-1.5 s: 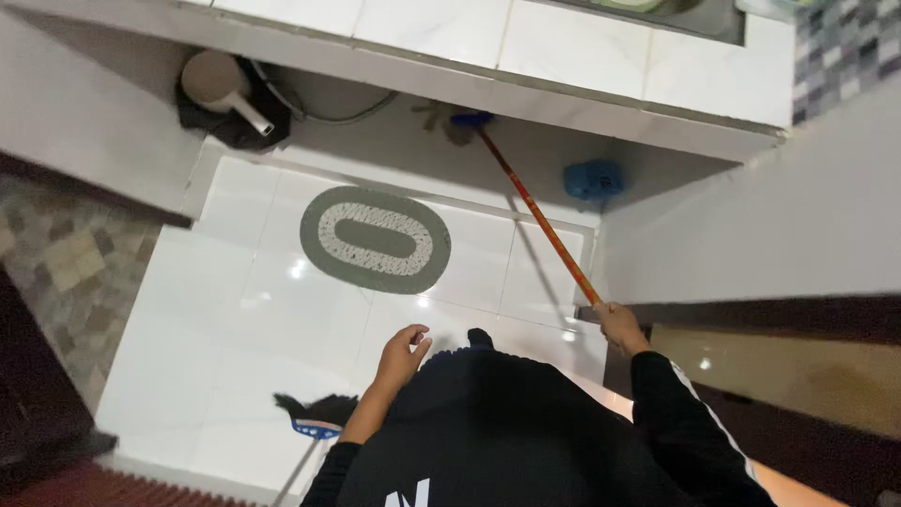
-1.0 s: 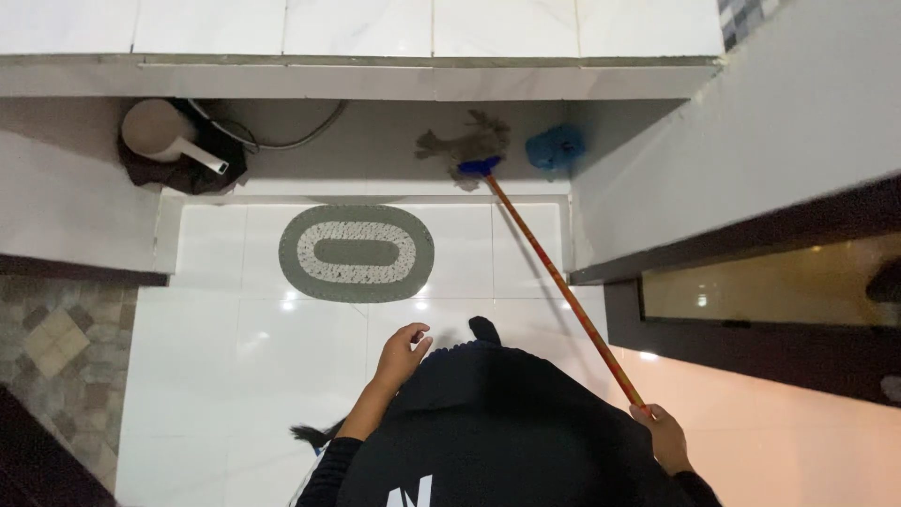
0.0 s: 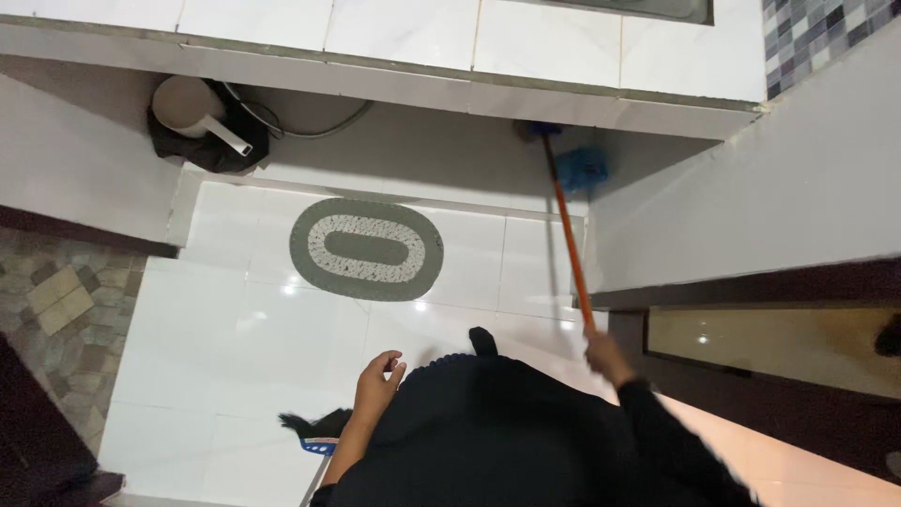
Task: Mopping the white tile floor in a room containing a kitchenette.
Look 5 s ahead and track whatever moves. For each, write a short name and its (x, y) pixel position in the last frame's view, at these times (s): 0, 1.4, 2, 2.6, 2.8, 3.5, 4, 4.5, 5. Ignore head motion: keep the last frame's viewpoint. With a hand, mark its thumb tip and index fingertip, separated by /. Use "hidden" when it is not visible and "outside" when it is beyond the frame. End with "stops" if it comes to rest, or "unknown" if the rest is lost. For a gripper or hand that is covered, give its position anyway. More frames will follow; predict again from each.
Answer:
string mop with orange handle and blue clamp: (563, 214) (596, 265) (626, 231) (582, 218) (513, 200) (493, 189) (394, 191) (508, 193) (558, 222)
left hand: (403, 365)/(399, 354) (524, 335)/(522, 322) (688, 295)/(693, 284) (659, 272)/(647, 271) (579, 231)/(574, 230) (575, 232)/(564, 229) (459, 210)/(459, 205) (578, 229)/(571, 226) (599, 273)/(595, 267)
right hand: (586, 328)/(585, 343) (707, 406)/(704, 399) (779, 344)/(773, 348) (771, 307)/(751, 316) (667, 253)/(657, 265) (658, 250)/(647, 262) (515, 205)/(510, 213) (678, 240)/(663, 249) (707, 310)/(693, 317)

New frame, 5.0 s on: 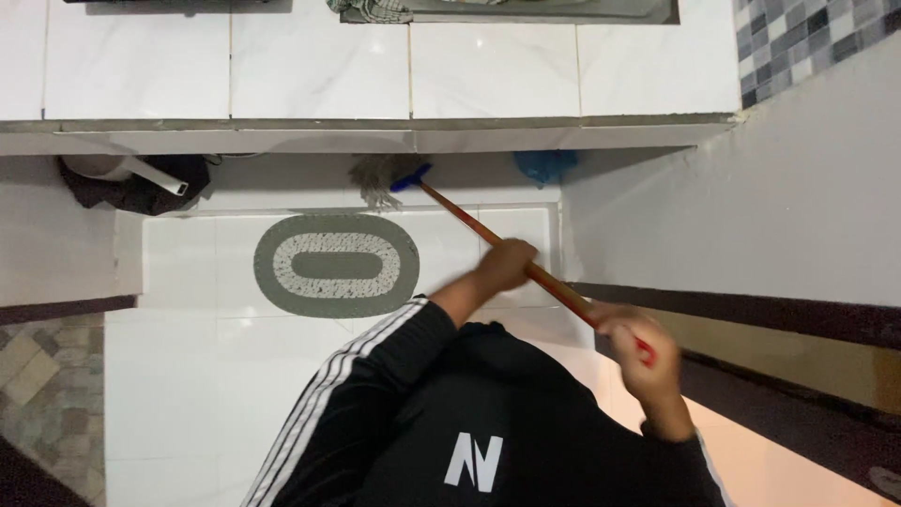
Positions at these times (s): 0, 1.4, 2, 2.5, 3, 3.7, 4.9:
string mop with orange handle and blue clamp: (479, 228) (526, 262) (549, 254) (484, 230) (496, 235) (537, 249) (375, 230)
left hand: (530, 273)/(527, 266) (619, 295)/(593, 291) (611, 297)/(604, 292) (553, 259)/(549, 258) (555, 256)/(558, 254) (591, 274)/(594, 270) (453, 239)/(459, 236)
right hand: (618, 323)/(606, 329) (828, 362)/(781, 379) (763, 369)/(732, 382) (665, 299)/(655, 324) (682, 300)/(672, 325) (745, 338)/(716, 350) (538, 269)/(533, 284)

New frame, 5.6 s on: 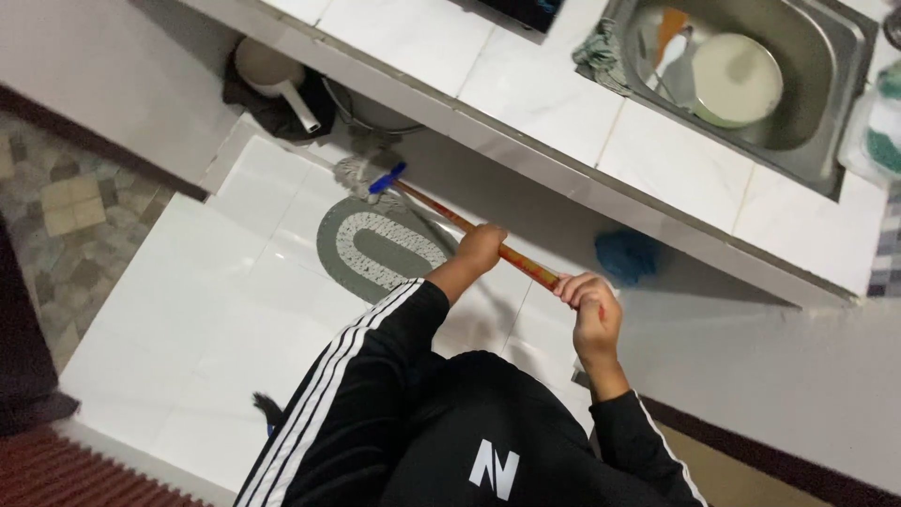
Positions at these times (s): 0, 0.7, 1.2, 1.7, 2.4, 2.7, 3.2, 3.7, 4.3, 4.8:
string mop with orange handle and blue clamp: (455, 220) (550, 259) (624, 307) (597, 265) (647, 321) (677, 354) (651, 303) (661, 330) (669, 407) (610, 362)
left hand: (496, 246)/(504, 245) (572, 294)/(580, 296) (650, 357)/(650, 358) (604, 302)/(613, 301) (643, 365)/(643, 364) (673, 412)/(678, 404) (638, 340)/(643, 338) (664, 377)/(668, 376) (684, 470)/(679, 463) (637, 414)/(634, 414)
right hand: (587, 290)/(576, 304) (726, 384)/(699, 382) (847, 488)/(789, 478) (738, 396)/(717, 400) (792, 482)/(756, 478) outside (776, 450)/(742, 448) outside outside outside

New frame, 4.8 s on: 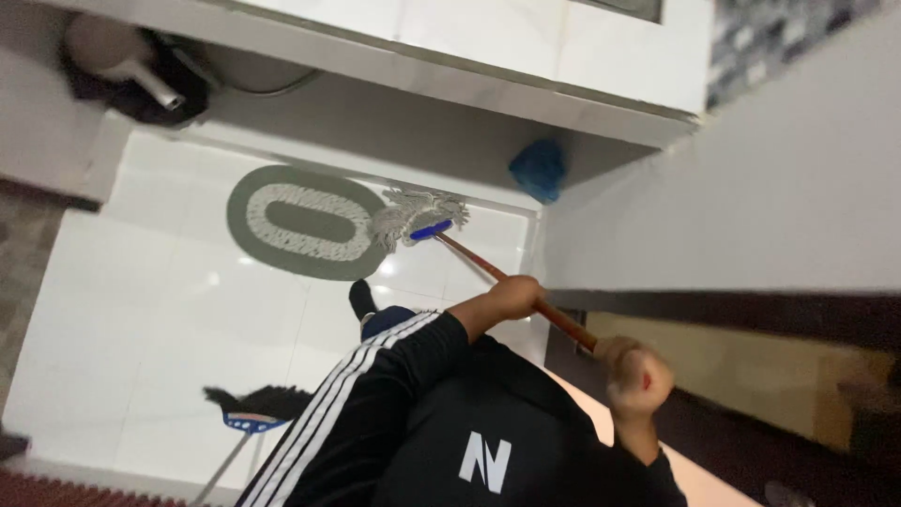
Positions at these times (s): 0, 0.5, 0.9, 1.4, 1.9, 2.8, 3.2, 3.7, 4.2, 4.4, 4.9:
string mop with orange handle and blue clamp: (489, 269) (495, 323) (410, 345) (368, 385) (273, 403) (95, 503) outside outside outside outside outside
broom with black bristles and gray handle: (214, 479) (214, 479) (214, 479) (214, 479) (214, 479) (214, 479) outside outside outside outside outside
left hand: (539, 312)/(537, 313) (558, 367)/(560, 360) (479, 359)/(475, 357) (446, 380)/(444, 376) (361, 359)/(359, 358) (72, 505)/outside outside outside outside outside outside
right hand: (633, 355)/(629, 377) (626, 416)/(610, 437) (529, 437)/(528, 454) (471, 444)/(481, 461) (307, 415)/(340, 431) (110, 434)/(146, 444) (46, 450)/(92, 458) (32, 455)/(77, 458) outside/(44, 478) outside/(45, 501) outside

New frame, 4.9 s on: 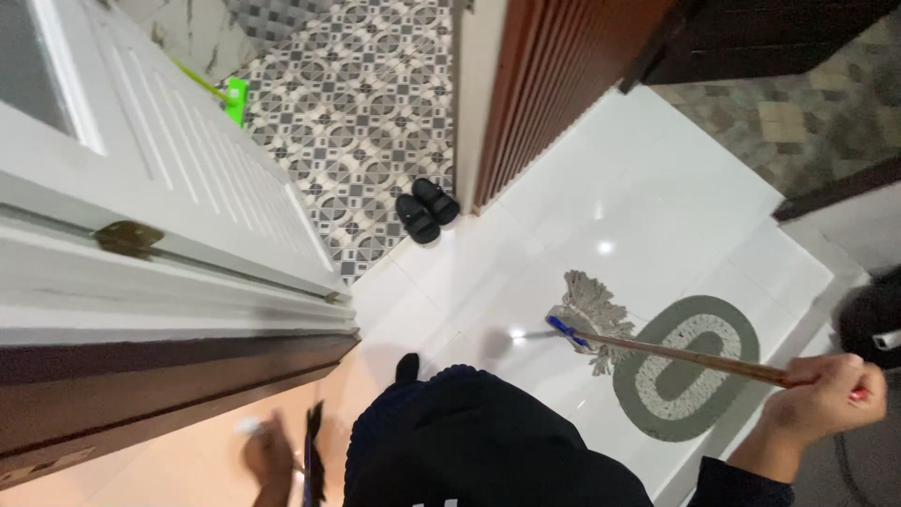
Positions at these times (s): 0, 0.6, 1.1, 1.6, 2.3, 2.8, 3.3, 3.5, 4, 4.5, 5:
string mop with orange handle and blue clamp: (656, 349) (650, 347) (641, 339) (650, 340) (664, 350) (652, 377) (662, 375) (693, 354) (762, 296) (803, 264) (800, 259)
broom with black bristles and gray handle: (296, 458) (208, 490) (210, 444) (254, 424) (280, 426) stops
left hand: (275, 424)/(275, 433) (94, 487)/(105, 494) (97, 447)/(104, 437) (229, 415)/(231, 407) (332, 426)/(329, 420) (546, 356)/(561, 319) (660, 430)/(650, 419) (690, 412)/(680, 403) (763, 357)/(743, 348) (808, 340)/(775, 325) (826, 314)/(799, 311)
right hand: (848, 363)/(817, 385) (829, 336)/(790, 348) (792, 323)/(763, 346) (803, 349)/(775, 368) (813, 364)/(791, 385) (713, 405)/(699, 418) (711, 455)/(710, 476) (758, 435)/(753, 454) (834, 364)/(824, 384) outside outside

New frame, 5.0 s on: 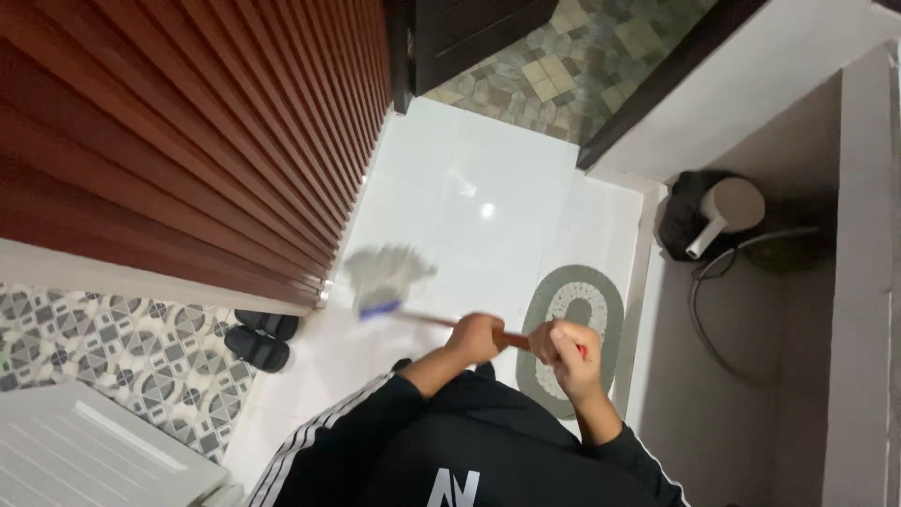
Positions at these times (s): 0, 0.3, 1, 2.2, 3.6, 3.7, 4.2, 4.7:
string mop with orange handle and blue clamp: (441, 321) (437, 319) (428, 359) outside outside outside (366, 492) outside
left hand: (513, 335)/(497, 340) (508, 330)/(497, 334) (495, 346)/(487, 350) (441, 490)/(426, 491) outside outside (443, 475)/(430, 479) outside/(501, 502)
right hand: (554, 329)/(555, 357) (552, 331)/(560, 356) (537, 332)/(546, 360) outside outside outside outside outside

